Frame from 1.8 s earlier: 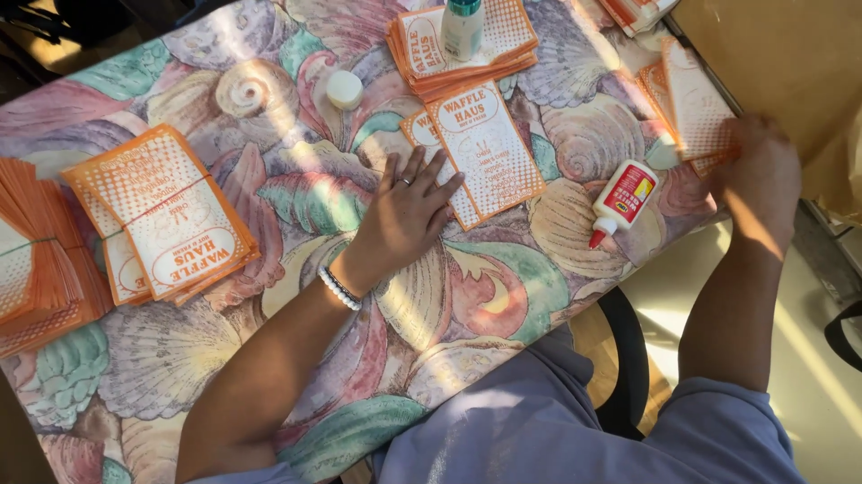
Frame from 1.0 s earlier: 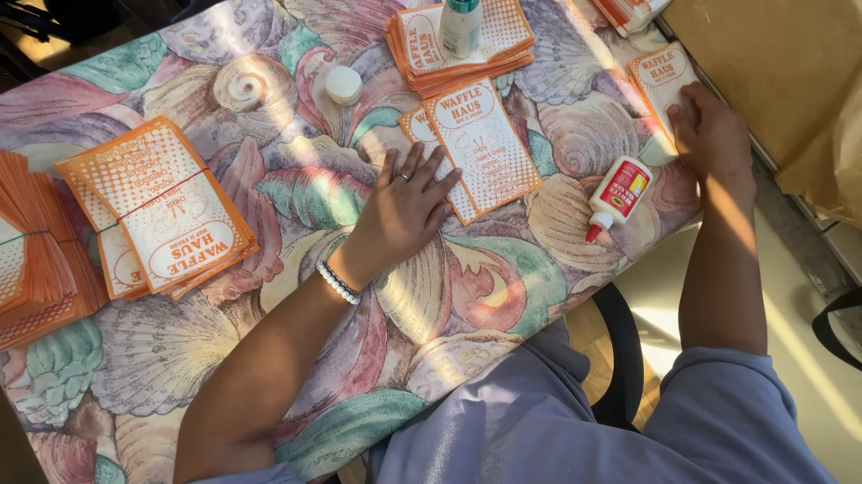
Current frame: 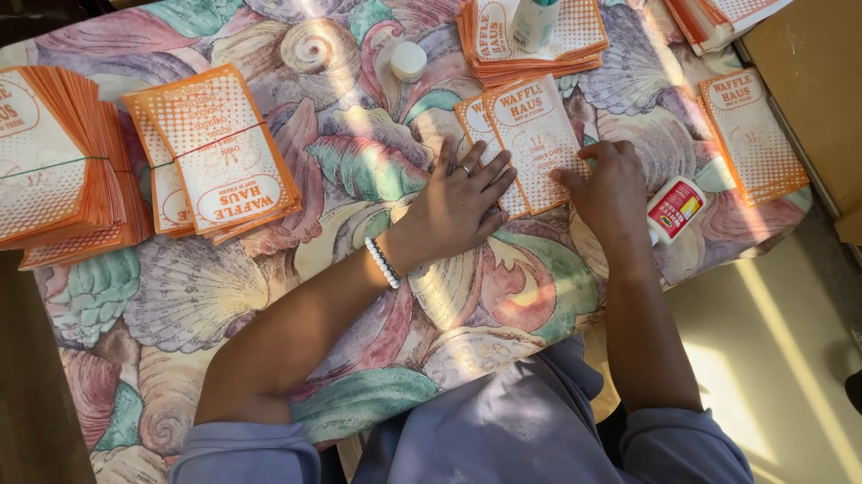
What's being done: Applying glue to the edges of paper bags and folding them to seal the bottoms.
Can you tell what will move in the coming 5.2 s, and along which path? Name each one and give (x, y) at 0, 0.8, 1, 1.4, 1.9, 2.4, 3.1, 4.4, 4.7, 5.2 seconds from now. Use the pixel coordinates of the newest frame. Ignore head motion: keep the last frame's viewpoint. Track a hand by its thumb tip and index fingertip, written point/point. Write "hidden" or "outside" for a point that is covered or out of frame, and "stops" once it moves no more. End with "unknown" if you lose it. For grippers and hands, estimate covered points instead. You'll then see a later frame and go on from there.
orange and white paper bag: (539, 142) (505, 151) (500, 157) (506, 159) (501, 167) (498, 165) (495, 168) (492, 167) (490, 172) (489, 174)
white glue bottle with red label: (673, 211) (673, 211) (673, 211) (664, 213) (702, 214) (528, 240) (536, 241) (556, 229) (579, 222) (591, 217)
left hand: (506, 216)/(511, 176) (459, 172)/(501, 162) (440, 199)/(478, 187) (463, 233)/(481, 204) (467, 247)/(493, 215) stops
right hand: (561, 175)/(584, 155) (506, 244)/(504, 177) (537, 215)/(521, 184) (666, 201)/(720, 195) (665, 215)/(691, 206) (499, 250)/(530, 222) (512, 252)/(534, 243) (527, 216)/(557, 235) (550, 211)/(612, 223) (565, 204)/(621, 218)

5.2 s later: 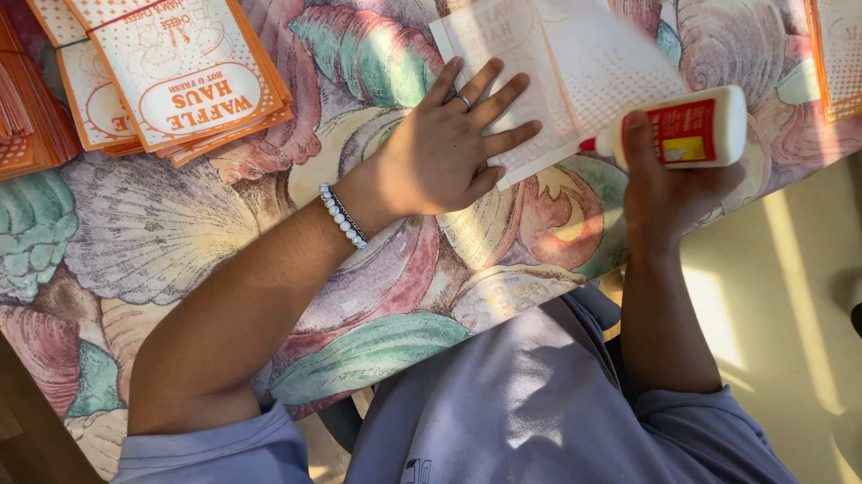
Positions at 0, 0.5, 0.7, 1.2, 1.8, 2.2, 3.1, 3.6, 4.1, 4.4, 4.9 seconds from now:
orange and white paper bag: (559, 70) (552, 83) (572, 69) (545, 80) (541, 77) (530, 88) (524, 93) stops
white glue bottle with red label: (671, 133) (689, 124) (735, 121) (853, 163) (702, 176) (603, 201) (626, 187) (634, 181) (665, 166) (639, 175) (684, 159)
left hand: (507, 173)/(540, 127) (531, 112)/(544, 101) (558, 128)/(603, 90) (559, 144)/(591, 87) (523, 153)/(557, 107) (514, 173)/(530, 112) (495, 203)/(511, 105) stops
right hand: (635, 116)/(704, 135) (642, 107)/(677, 126) (694, 105)/(711, 115) (838, 147)/(822, 150) (639, 167)/(671, 164) (535, 204)/(558, 198) (573, 184)/(604, 178) (586, 171)/(649, 190) (614, 157)/(690, 158) (600, 160)/(647, 179) (650, 143)/(691, 156)

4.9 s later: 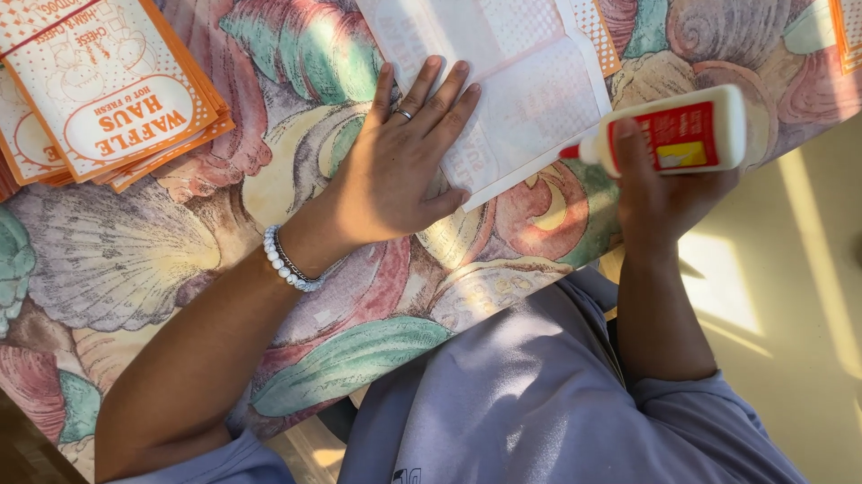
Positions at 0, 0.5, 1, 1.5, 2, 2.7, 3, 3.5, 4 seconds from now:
orange and white paper bag: (488, 75) (487, 74) (492, 78) (529, 141) (559, 195) (541, 287) (560, 192) (549, 210) (540, 203)
white glue bottle with red label: (665, 136) (730, 102) (734, 93) (731, 81) stops
left hand: (467, 193)/(476, 88) (469, 192)/(476, 87) (472, 192)/(495, 129) (455, 241)/(522, 202) (468, 222)/(464, 224) (510, 225)/(506, 217) (493, 169)/(472, 178) (519, 196)/(505, 140) (501, 164)/(499, 150)
right hand: (634, 115)/(681, 125) (699, 84)/(756, 93) (710, 68)/(734, 66) (567, 106)/(631, 20) (598, 136)/(600, 126) (584, 199)/(569, 178) (760, 203)/(674, 24) (563, 168)/(718, 28) (592, 154)/(680, 60)

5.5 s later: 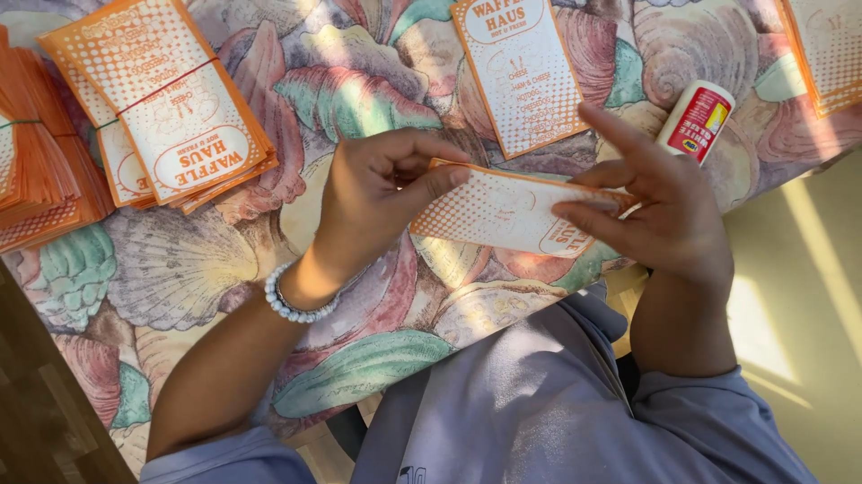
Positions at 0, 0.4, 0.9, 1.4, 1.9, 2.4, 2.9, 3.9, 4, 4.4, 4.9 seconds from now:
orange and white paper bag: (515, 211) (531, 182) (528, 193) (550, 205) (535, 227) (518, 232) (516, 232) (568, 251) (565, 229) (827, 43) (820, 1)
left hand: (466, 175)/(467, 159) (447, 161)/(444, 147) (448, 160)/(445, 150) (448, 203)/(450, 181) (473, 286)/(489, 243) (455, 280)/(475, 239) (458, 284)/(473, 243) (505, 353)/(524, 322) (504, 358)/(526, 333) (489, 317)/(505, 299) (487, 321)/(501, 297)
right hand: (563, 210)/(595, 109) (615, 162)/(707, 84) (625, 161)/(716, 89) (613, 153)/(629, 131) (502, 235)/(492, 219) (545, 195)/(532, 183) (555, 199)/(539, 192) (575, 301)/(638, 241) (605, 275)/(658, 232) outside (802, 21)/(814, 4)

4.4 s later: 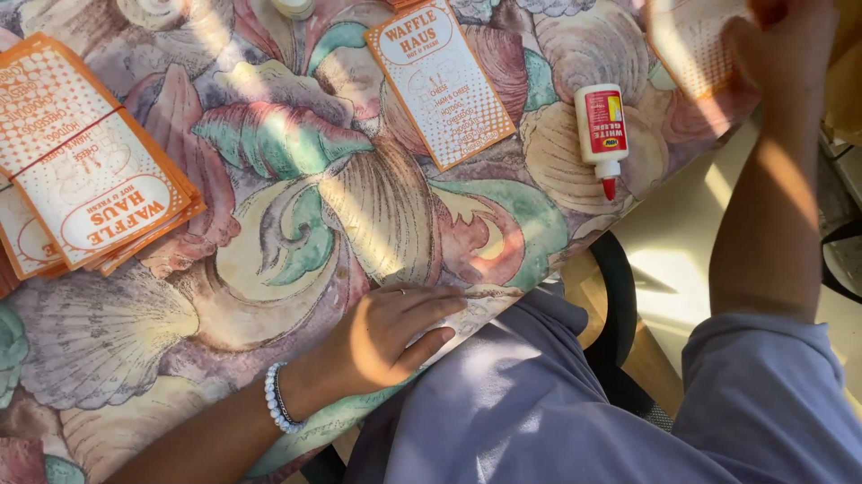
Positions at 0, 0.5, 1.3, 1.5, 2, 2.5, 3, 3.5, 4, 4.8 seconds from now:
orange and white paper bag: (700, 34) outside (684, 37) stops
orange and white paper bag: (440, 82) (440, 82) (432, 88) (438, 85) (419, 100) (438, 136) (438, 130) (438, 127) (435, 133) (428, 130)
white glue bottle with red label: (602, 132) (602, 132) (602, 132) (602, 132) (602, 132) (602, 132) (620, 135) (497, 183) (497, 203) (474, 212)
left hand: (447, 327)/(460, 306) (445, 331)/(455, 304) (449, 202)/(440, 153) (450, 190)/(447, 138) (380, 131)/(397, 125) (404, 200)/(398, 194) (443, 186)/(457, 140) (415, 229)/(454, 168) (413, 231)/(453, 167) (418, 225)/(456, 167)
right hand: (742, 27)/(761, 17) (676, 17)/(682, 2) (465, 125)/(498, 80) (469, 124)/(487, 63) (441, 222)/(444, 109) (527, 132)/(528, 96) (602, 120)/(613, 113) (469, 181)/(507, 157) (451, 206)/(470, 206) (432, 206)/(459, 211)

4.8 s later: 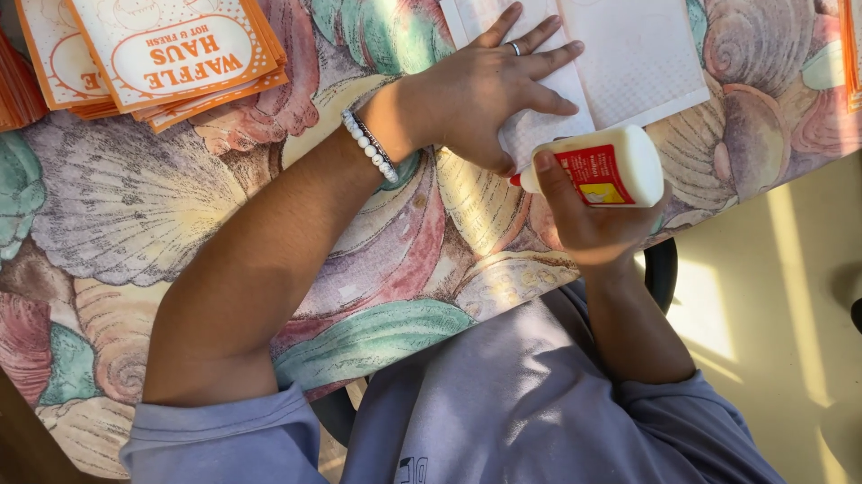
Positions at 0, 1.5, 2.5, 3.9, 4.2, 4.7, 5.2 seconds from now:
orange and white paper bag: (572, 56) (570, 62) (538, 74) (517, 107) (512, 106) stops
white glue bottle with red label: (595, 169) (672, 132) (811, 125) (603, 223) (635, 205) (664, 186) (717, 155)
left hand: (507, 170)/(574, 113) (499, 172)/(573, 111) (537, 167)/(560, 114) (501, 215)/(526, 160) stops
right hand: (547, 150)/(572, 164) (633, 114)/(676, 118) (788, 104)/(809, 117) (544, 212)/(569, 198) (575, 189)/(608, 187) (602, 170)/(639, 191) (662, 140)/(739, 141)

